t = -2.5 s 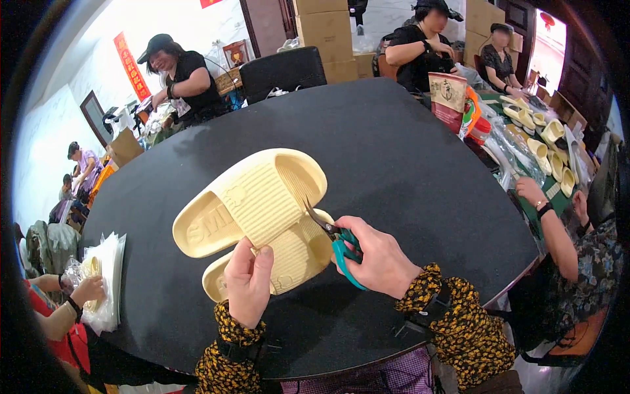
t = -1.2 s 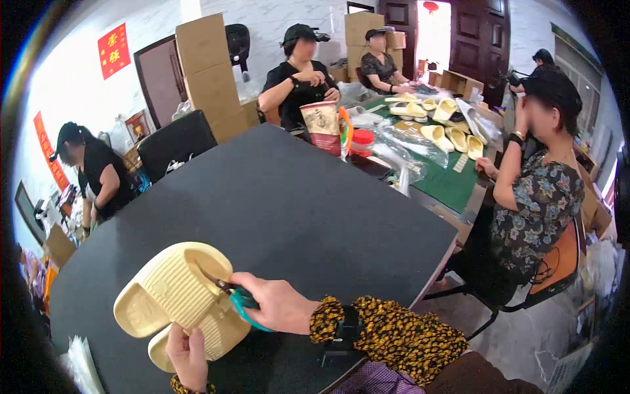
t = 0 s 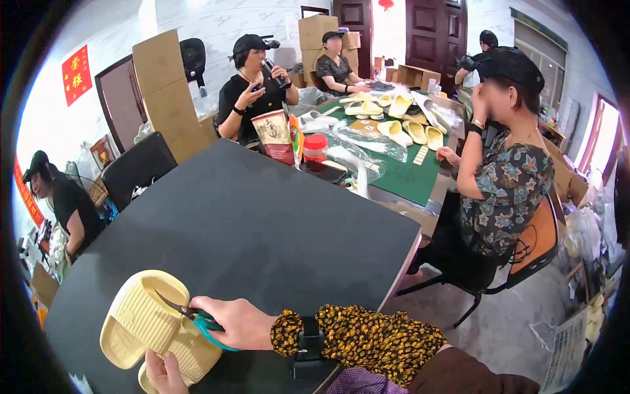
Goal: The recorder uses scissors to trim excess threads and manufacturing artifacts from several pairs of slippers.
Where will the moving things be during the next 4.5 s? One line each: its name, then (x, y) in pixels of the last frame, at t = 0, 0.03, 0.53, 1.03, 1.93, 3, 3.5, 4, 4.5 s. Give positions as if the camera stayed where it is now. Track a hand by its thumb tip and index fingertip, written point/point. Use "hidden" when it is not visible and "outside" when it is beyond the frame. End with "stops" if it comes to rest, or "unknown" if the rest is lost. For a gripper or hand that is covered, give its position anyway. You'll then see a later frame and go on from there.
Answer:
teal-handled scissors: (197, 317) (198, 317) (196, 316) (200, 312) (215, 309) (218, 280) (235, 245) (316, 219) (283, 242)
pale yellow slipper: (141, 317) (141, 316) (144, 315) (142, 317) (160, 337) (169, 324) (192, 296) (264, 287) (264, 314)
pale yellow slipper: (192, 357) (192, 357) (192, 357) (192, 357) (192, 357) (192, 357) (192, 357) (200, 354) (219, 385)
left hand: (168, 352)/(167, 352) (169, 352)/(167, 351) (167, 352)/(164, 345) (169, 350)/(162, 344) (202, 351)/(195, 336) (200, 360)/(186, 338) (187, 366)/(179, 346) (220, 391)/(224, 377) outside/(193, 381)
right hand: (205, 327)/(194, 303) (204, 326)/(194, 303) (204, 326)/(194, 303) (206, 325)/(197, 300) (214, 320)/(208, 297) (218, 289)/(218, 268) (230, 261)/(234, 233) (312, 238)/(309, 210) (290, 261)/(280, 239)

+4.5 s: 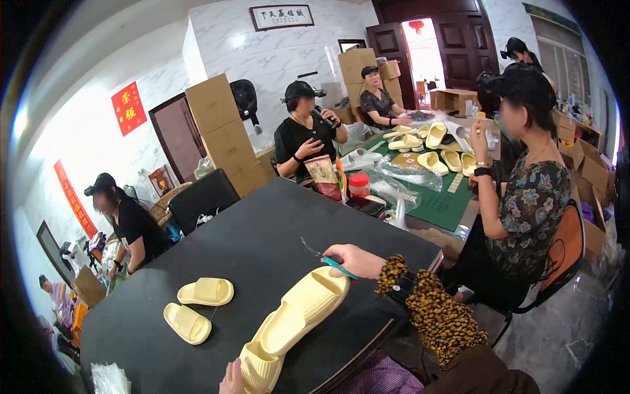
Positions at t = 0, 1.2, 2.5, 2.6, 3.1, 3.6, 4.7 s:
teal-handled scissors: (326, 260) (340, 258) (244, 320) (250, 323) (252, 326) (250, 328) (251, 332)
pale yellow slipper: (305, 308) (301, 279) (324, 235) stops
pale yellow slipper: (260, 362) (258, 298) (306, 222) stops
left hand: (263, 387)/(239, 359) (245, 386)/(231, 361) unknown
right hand: (329, 274)/(324, 258) (331, 263)/(331, 259) (239, 329)/(237, 319) (244, 330)/(243, 322) (247, 333)/(249, 329) (246, 335)/(247, 328) (248, 340)/(249, 332)

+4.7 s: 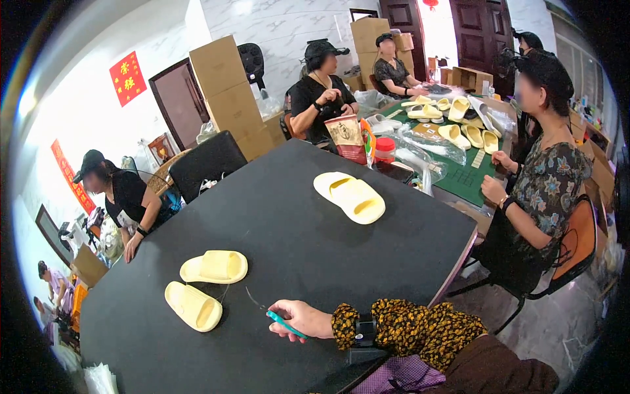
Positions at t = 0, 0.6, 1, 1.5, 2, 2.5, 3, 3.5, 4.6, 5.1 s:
teal-handled scissors: (273, 315) (273, 315) (273, 316) (273, 316) (276, 315) (298, 309) (279, 296) (273, 294) (281, 330) (281, 331)
pale yellow slipper: (215, 267) (215, 267) (215, 267) (215, 267) (215, 267) (215, 267) (215, 267) (248, 274) (245, 285) (245, 285)
pale yellow slipper: (193, 305) (193, 305) (193, 305) (193, 305) (193, 305) (193, 305) (193, 305) (224, 308) (232, 318) (232, 318)
thin plastic string: (224, 294) (224, 294) (224, 294) (224, 294) (224, 294) (224, 294) (228, 291) hidden (241, 326) (240, 327)
left hand: outside outside outside/(418, 388) outside outside (292, 308)/(291, 299) (229, 296)/(221, 287) (268, 311)/(268, 306) (232, 328)/(236, 326) (226, 327)/(232, 324)
right hand: (271, 326)/(269, 315) (270, 327)/(270, 316) (270, 327)/(270, 316) (272, 327)/(270, 314) (273, 326)/(272, 313) (278, 304)/(277, 291) (273, 306)/(273, 295) (267, 302)/(265, 293) (280, 337)/(276, 339) (282, 338)/(277, 341)

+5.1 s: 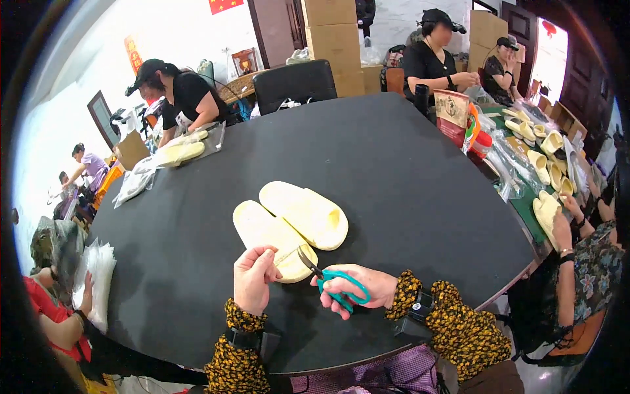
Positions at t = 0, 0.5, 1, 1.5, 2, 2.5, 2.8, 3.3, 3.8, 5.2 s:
teal-handled scissors: (327, 277) (329, 268) (342, 250) (343, 258) (349, 247) (352, 241) (353, 241) (346, 239) (383, 220) (339, 243)
pale yellow slipper: (305, 214) (305, 214) (305, 214) (305, 214) (305, 214) (305, 214) (305, 214) (305, 211) (296, 142) (257, 207)
pale yellow slipper: (272, 238) (272, 238) (272, 238) (272, 238) (272, 238) (272, 238) (272, 238) (272, 238) (326, 205) (322, 301)
thin plastic string: (285, 256) (294, 253) (282, 290) (198, 364) hidden hidden hidden hidden hidden hidden
left hand: (268, 251)/(275, 250) (278, 258)/(285, 257) (260, 284)/(267, 282) (176, 387)/(179, 384) outside/(205, 389) (256, 351)/(252, 340) (294, 282)/(287, 263) (289, 222)/(282, 208) (295, 183)/(288, 171) (284, 257)/(267, 236)
right hand: (326, 285)/(315, 285) (325, 276)/(318, 277) (339, 254)/(332, 254) (336, 254)/(330, 255) (343, 247)/(337, 247) (346, 245)/(339, 241) (346, 243)/(341, 239) (340, 245)/(331, 239) (372, 234)/(371, 207) (338, 257)/(343, 230)

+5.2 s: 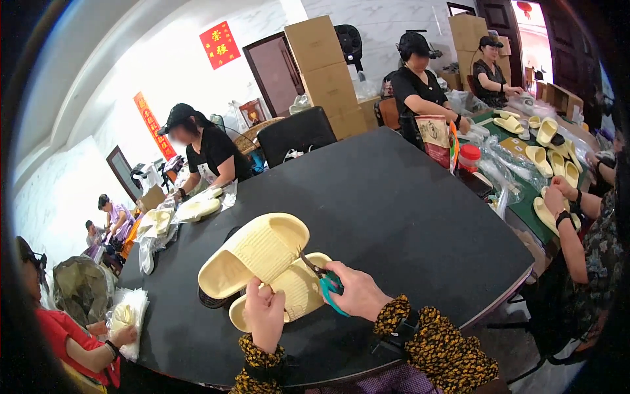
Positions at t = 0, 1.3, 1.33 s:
teal-handled scissors: (324, 278) (348, 251) (348, 250)
pale yellow slipper: (254, 254) (283, 274) (284, 275)
left hand: (279, 292)/(266, 276) (297, 319)/(296, 298) (297, 321)/(297, 299)
right hand: (323, 289)/(327, 267) (339, 262)/(350, 239) (339, 262)/(349, 240)

